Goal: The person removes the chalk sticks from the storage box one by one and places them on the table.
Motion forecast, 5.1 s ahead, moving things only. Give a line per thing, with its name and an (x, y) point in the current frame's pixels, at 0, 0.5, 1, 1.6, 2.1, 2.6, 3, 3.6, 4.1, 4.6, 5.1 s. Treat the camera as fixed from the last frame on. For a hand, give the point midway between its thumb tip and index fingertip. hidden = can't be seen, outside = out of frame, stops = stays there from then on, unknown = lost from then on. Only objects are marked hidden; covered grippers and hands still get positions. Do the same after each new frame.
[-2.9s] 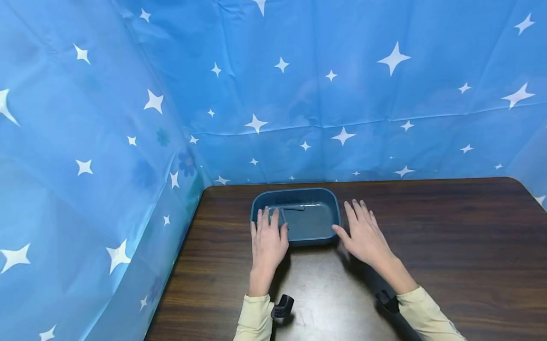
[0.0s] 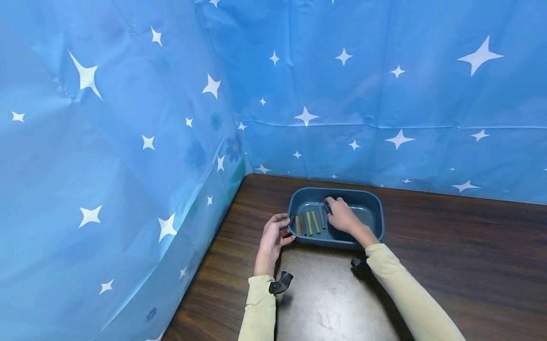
blue chalk stick: (327, 208) (332, 211) (354, 211) (398, 212) (411, 222) (424, 232) (431, 237) (432, 239) stops
right hand: (317, 204) (321, 202) (342, 200) (382, 200) (395, 208) (408, 218) (414, 223) (414, 226) (416, 225) (414, 217) (399, 208)

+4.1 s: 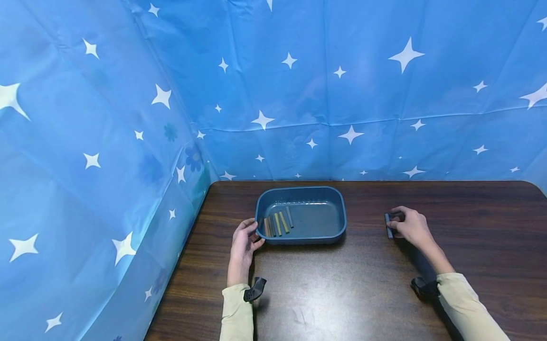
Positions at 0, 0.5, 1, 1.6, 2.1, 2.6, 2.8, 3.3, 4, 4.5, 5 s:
blue chalk stick: (290, 216) (290, 216) (290, 216) (290, 216) (290, 216) (290, 216) (290, 216) (290, 214) (288, 212) (301, 210) (337, 202)
right hand: (376, 214) (372, 207) (357, 199) (332, 199) (306, 202) (285, 207) (281, 209) (278, 207) (279, 208) (290, 203) (325, 192)

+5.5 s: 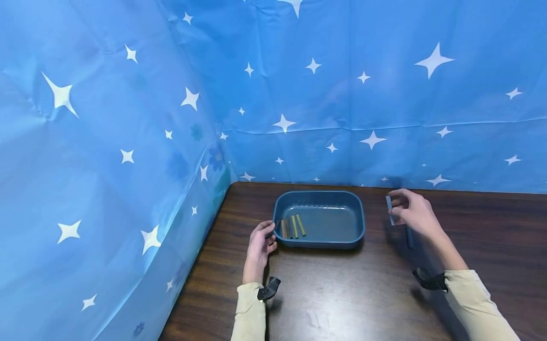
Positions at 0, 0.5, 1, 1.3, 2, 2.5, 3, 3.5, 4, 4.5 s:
blue chalk stick: (391, 210) (407, 222) (418, 234) (416, 235) (408, 236) stops
right hand: (374, 198) (391, 210) (403, 223) (401, 224) (396, 214) (377, 208) (348, 209) (325, 214) (305, 219) (293, 218)

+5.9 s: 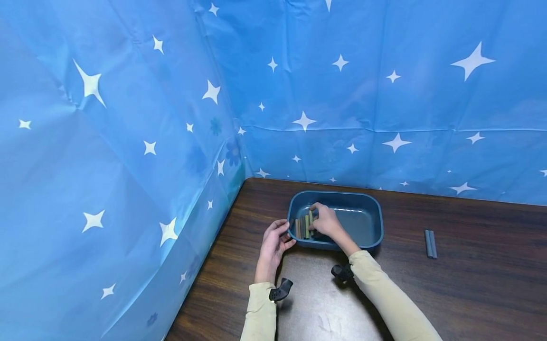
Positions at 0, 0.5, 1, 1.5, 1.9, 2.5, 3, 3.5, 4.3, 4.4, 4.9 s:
yellow chalk stick: (311, 221) (326, 211) (347, 205) (374, 209) (396, 215) (415, 221) (428, 230) (443, 241) (441, 246) stops
right hand: (301, 214) (316, 202) (336, 196) (362, 200) (382, 206) (401, 211) (414, 220) (428, 232) (426, 239) (425, 237) (424, 230)

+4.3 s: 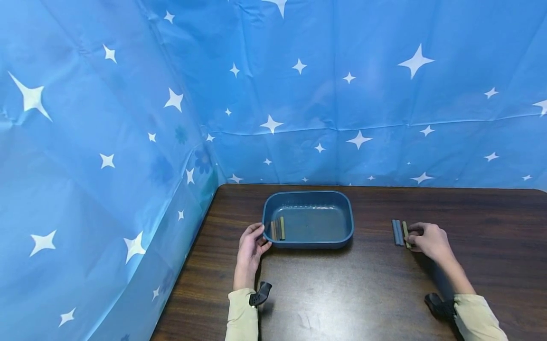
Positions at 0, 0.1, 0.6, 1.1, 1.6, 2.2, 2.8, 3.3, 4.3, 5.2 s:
yellow chalk stick: (282, 227) (282, 227) (282, 227) (282, 227) (282, 227) (282, 227) (282, 227) (282, 227) (285, 226) (333, 204)
right hand: (393, 229) (392, 227) (391, 221) (371, 207) (334, 200) (309, 202) (284, 215) (277, 218) (278, 219) (325, 194)

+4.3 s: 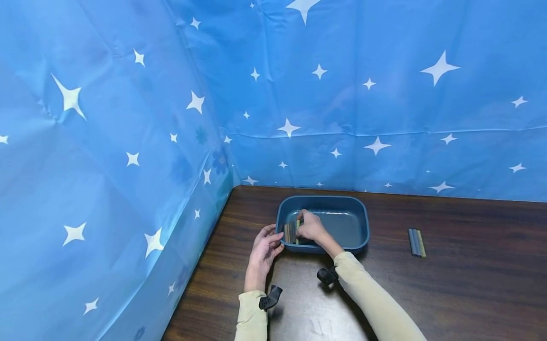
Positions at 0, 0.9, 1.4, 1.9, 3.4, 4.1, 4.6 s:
yellow chalk stick: (297, 230) (348, 210) (389, 210) (411, 218) (427, 243) stops
right hand: (291, 223) (339, 199) (376, 199) (396, 206) (412, 234) (411, 233) (408, 218)

